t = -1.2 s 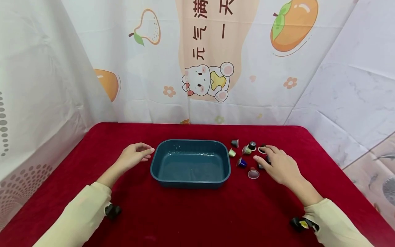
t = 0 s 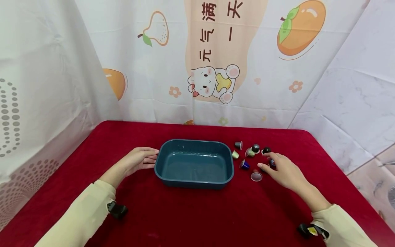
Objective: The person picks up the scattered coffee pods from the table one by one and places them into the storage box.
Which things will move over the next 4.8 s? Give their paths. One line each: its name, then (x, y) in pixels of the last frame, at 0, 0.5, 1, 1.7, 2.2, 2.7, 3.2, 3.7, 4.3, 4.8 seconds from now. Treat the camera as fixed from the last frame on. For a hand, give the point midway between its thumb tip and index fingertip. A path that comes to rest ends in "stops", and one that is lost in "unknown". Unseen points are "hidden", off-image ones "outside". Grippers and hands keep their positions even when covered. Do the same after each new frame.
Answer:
brown coffee pod with silver lid: (256, 176) (256, 176) (256, 176) (256, 176) (256, 176) (256, 176) (256, 176) (255, 177) (252, 180) (251, 182)
right hand: (262, 162) (258, 164) (256, 168) (254, 173) (253, 175) (253, 178) (253, 180) (251, 180) (250, 183) (250, 186)

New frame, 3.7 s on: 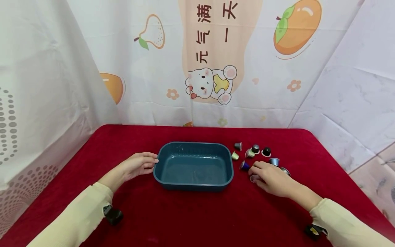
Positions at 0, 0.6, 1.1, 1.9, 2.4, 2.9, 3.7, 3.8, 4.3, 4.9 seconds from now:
brown coffee pod with silver lid: (254, 178) (252, 181) (251, 184) (246, 185) (242, 183) (237, 178) (221, 169) (220, 169) (212, 166) (202, 164)
right hand: (251, 181) (250, 184) (249, 187) (243, 190) (239, 188) (235, 182) (218, 174) (216, 173) (209, 169) (200, 168)

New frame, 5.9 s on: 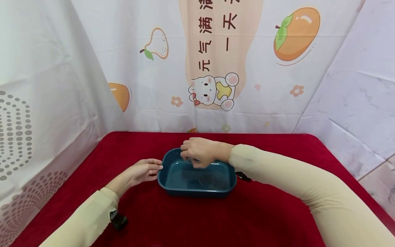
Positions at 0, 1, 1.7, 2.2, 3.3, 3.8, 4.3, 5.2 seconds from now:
brown coffee pod with silver lid: (191, 160) (188, 165) (189, 171) stops
right hand: (187, 164) (184, 167) (186, 172) (188, 170) (202, 175) (212, 180) (228, 182) (242, 184)

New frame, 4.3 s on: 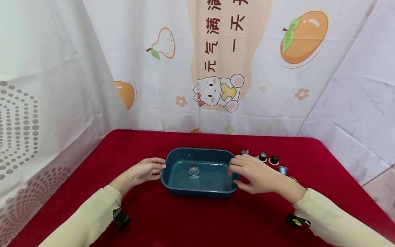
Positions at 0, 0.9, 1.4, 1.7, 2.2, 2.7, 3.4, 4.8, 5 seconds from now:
right hand: (232, 183) (246, 185) (252, 184) (257, 182) (252, 178) (248, 180) (248, 180) (246, 181) (245, 182)

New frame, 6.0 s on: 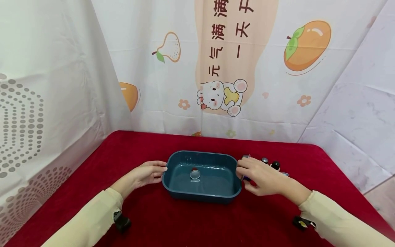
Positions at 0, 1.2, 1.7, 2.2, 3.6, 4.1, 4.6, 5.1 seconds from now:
dark blue coffee pod: (246, 178) (233, 174) (227, 170) (220, 167) (204, 164) (202, 166) (203, 169) (207, 171)
right hand: (241, 184) (228, 180) (222, 177) (215, 175) (201, 171) (200, 172) (202, 174) (200, 168)

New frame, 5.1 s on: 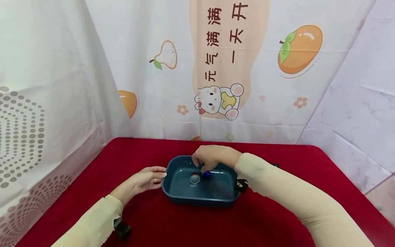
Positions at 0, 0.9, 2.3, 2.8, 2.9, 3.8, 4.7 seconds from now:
right hand: (198, 172) (212, 172) (242, 181) (254, 183) (256, 184) (271, 190) (271, 189)

